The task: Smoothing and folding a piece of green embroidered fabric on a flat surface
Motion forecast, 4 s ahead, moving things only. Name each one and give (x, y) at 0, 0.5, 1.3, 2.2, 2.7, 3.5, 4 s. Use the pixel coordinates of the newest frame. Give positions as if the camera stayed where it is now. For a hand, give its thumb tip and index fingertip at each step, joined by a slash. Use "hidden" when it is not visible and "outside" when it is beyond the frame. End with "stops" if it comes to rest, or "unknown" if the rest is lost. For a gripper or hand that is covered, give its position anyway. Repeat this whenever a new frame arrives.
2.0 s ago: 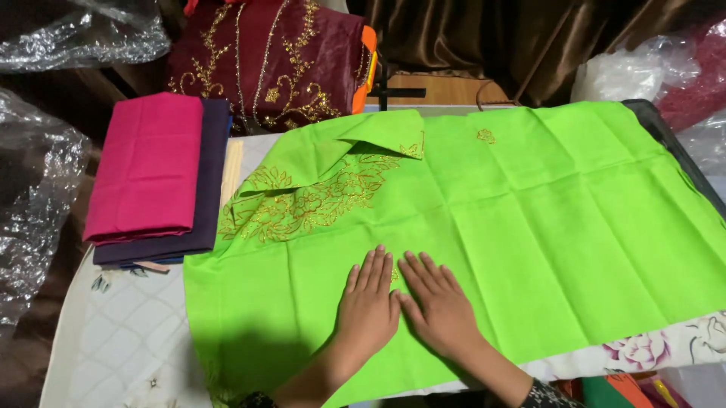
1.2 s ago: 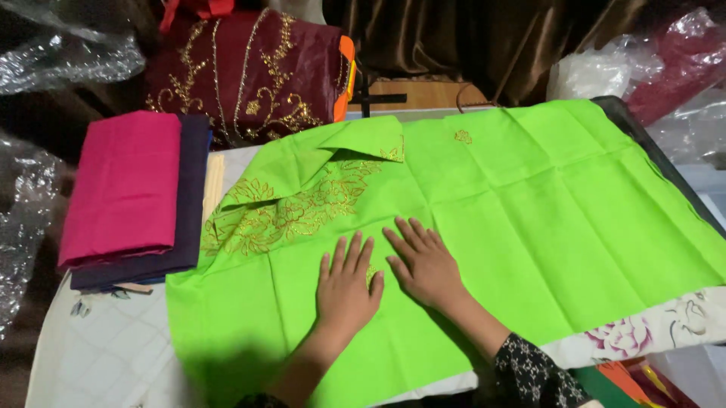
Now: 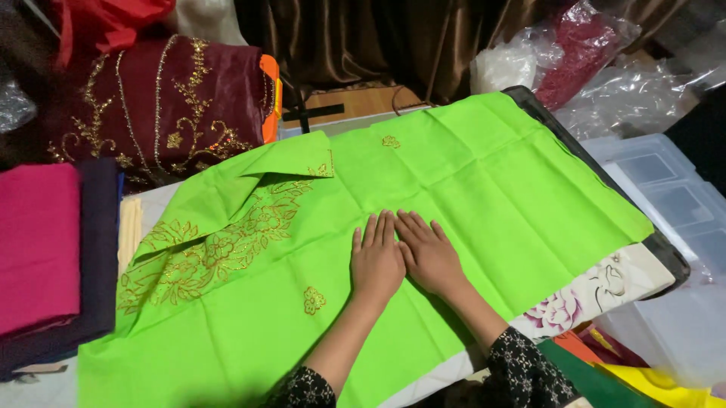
left hand: (395, 245)/(391, 214) (394, 249)/(383, 220) (424, 249)/(415, 221) (461, 238)/(460, 208) (473, 247)/(464, 215) (520, 292)/(499, 270) (495, 355)/(484, 307)
right hand: (399, 244)/(393, 217) (444, 234)/(448, 211) (428, 234)/(420, 211) (464, 220)/(458, 200) (542, 207)/(541, 189) (570, 234)/(580, 214) (569, 289)/(548, 244)

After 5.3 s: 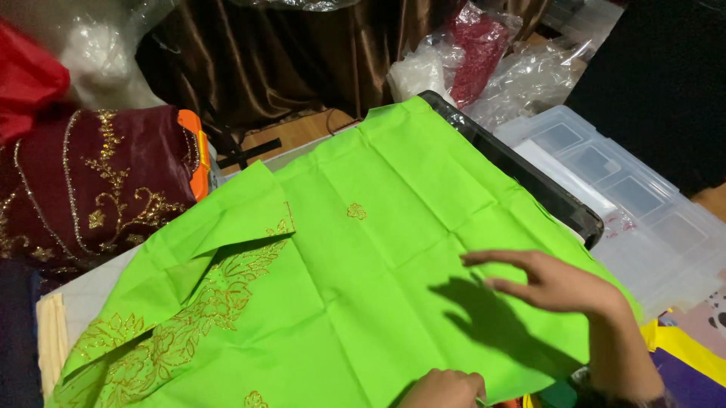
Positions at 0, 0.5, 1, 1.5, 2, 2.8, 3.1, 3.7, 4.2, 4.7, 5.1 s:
bright green fabric garment with gold embroidery: (335, 289) (360, 258) stops
left hand: (473, 407)/(473, 397) (480, 311)/(470, 310) (442, 223)/(433, 197) (420, 203)/(417, 192) (432, 196)/(411, 171) (406, 190)/(399, 175) (349, 187)/(344, 171) (389, 227)/(379, 206) (373, 232)/(366, 209) (393, 236)/(369, 210) (436, 235)/(429, 208)
right hand: (490, 286)/(468, 259) (434, 201)/(432, 178) (461, 202)/(458, 181) (422, 173)/(410, 161) (423, 152)/(426, 134) (403, 178)/(394, 165) (410, 178)/(411, 160) (408, 224)/(398, 203) (459, 193)/(463, 173) (430, 210)/(423, 189) (437, 207)/(434, 186)

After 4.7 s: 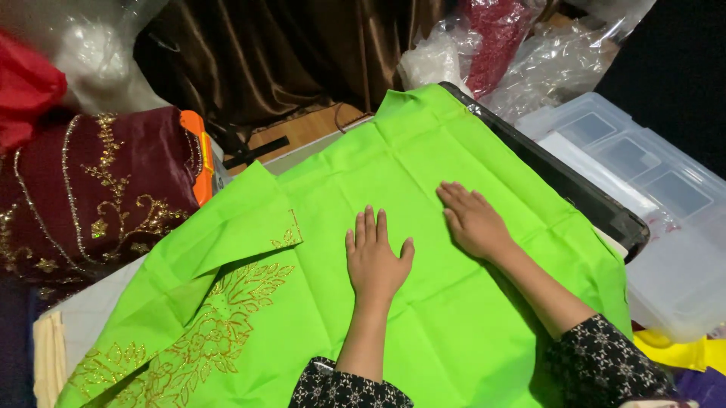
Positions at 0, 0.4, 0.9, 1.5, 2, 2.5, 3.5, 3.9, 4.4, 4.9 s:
left hand: (408, 241)/(382, 214) (454, 239)/(445, 210) (384, 246)/(370, 217) (346, 238)/(334, 232) (367, 224)/(348, 189) (304, 231)/(294, 210) (297, 287)/(284, 262) (296, 329)/(275, 303) outside/(192, 387) outside
right hand: (446, 212)/(438, 189) (453, 208)/(449, 186) (388, 239)/(375, 209) (413, 209)/(415, 185) (358, 207)/(359, 182) (379, 191)/(377, 169) (302, 284)/(291, 255) (297, 311)/(293, 275) outside/(244, 360) outside

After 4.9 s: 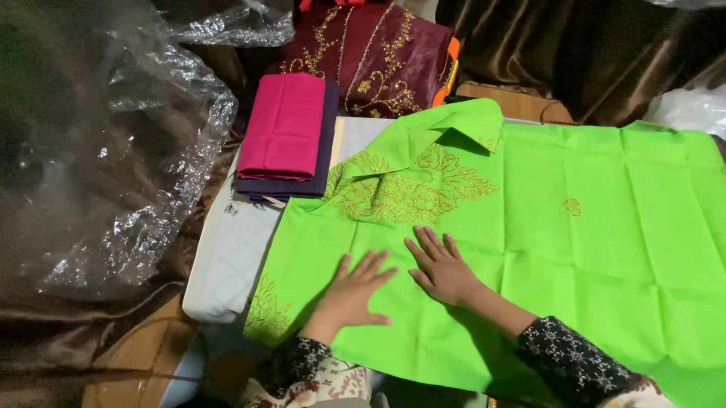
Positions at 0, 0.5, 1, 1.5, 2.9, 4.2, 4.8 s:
bright green fabric garment with gold embroidery: (506, 255) (506, 255) (506, 255) (513, 238) (507, 239) (500, 244) (489, 226)
left hand: (391, 325)/(397, 267) (322, 240)/(305, 216) (296, 267)/(299, 281) (295, 258)/(291, 223) (277, 259)/(264, 274) (389, 239)/(401, 203) (410, 176)/(409, 168)
right hand: (413, 271)/(408, 240) (367, 264)/(357, 229) (342, 327)/(329, 256) (397, 301)/(352, 279) (392, 208)/(392, 212) (446, 227)/(428, 220) (486, 231)/(486, 236)

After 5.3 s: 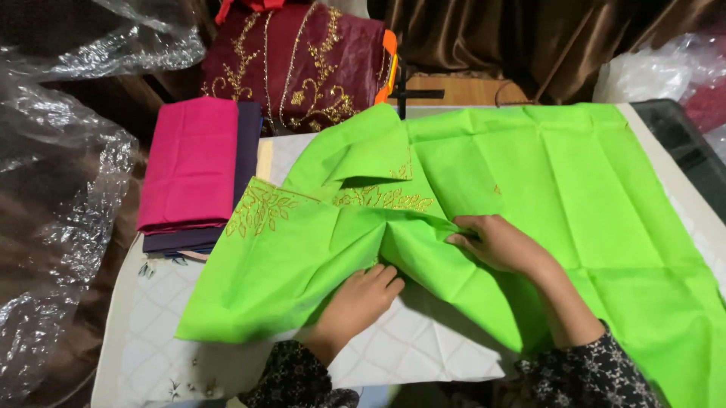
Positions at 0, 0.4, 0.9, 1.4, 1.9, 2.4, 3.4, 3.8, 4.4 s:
bright green fabric garment with gold embroidery: (459, 240) (439, 230) (435, 225) (427, 230) (420, 234) (421, 225) (437, 218) (449, 208) (495, 219)
left hand: (385, 294)/(392, 287) (370, 332)/(370, 331) (385, 220)/(379, 211) (471, 321)/(475, 311) (455, 288)/(460, 278) (489, 279)/(493, 249) (555, 327)/(542, 307) (567, 297)/(571, 287) (603, 387)/(599, 351)
right hand: (453, 241)/(461, 240) (458, 196)/(455, 184) (422, 211)/(426, 203) (513, 226)/(503, 214) (556, 233)/(547, 225) (507, 211)/(499, 198) (611, 259)/(597, 245) (644, 268)/(649, 252) (681, 227)/(687, 214)

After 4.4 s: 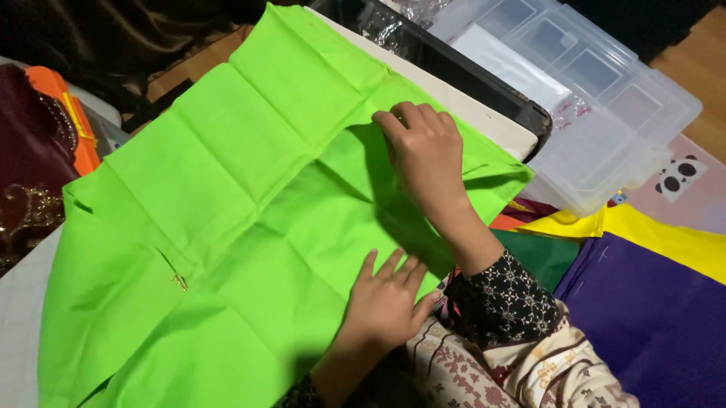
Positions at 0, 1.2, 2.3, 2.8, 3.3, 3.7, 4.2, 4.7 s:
bright green fabric garment with gold embroidery: (261, 221) (238, 232) stops
left hand: (435, 294)/(419, 263) (366, 240)/(340, 194) (397, 218)/(380, 184) (376, 201)/(370, 185) (377, 197)/(359, 166) (372, 200)/(358, 166) (362, 190)/(365, 178) (355, 213)/(330, 185)
right hand: (387, 130)/(381, 116) (365, 233)/(363, 197) (406, 178)/(393, 154) (362, 161)/(345, 143) (387, 124)/(377, 103) (384, 221)/(365, 196) (445, 182)/(439, 153) (368, 211)/(356, 184)

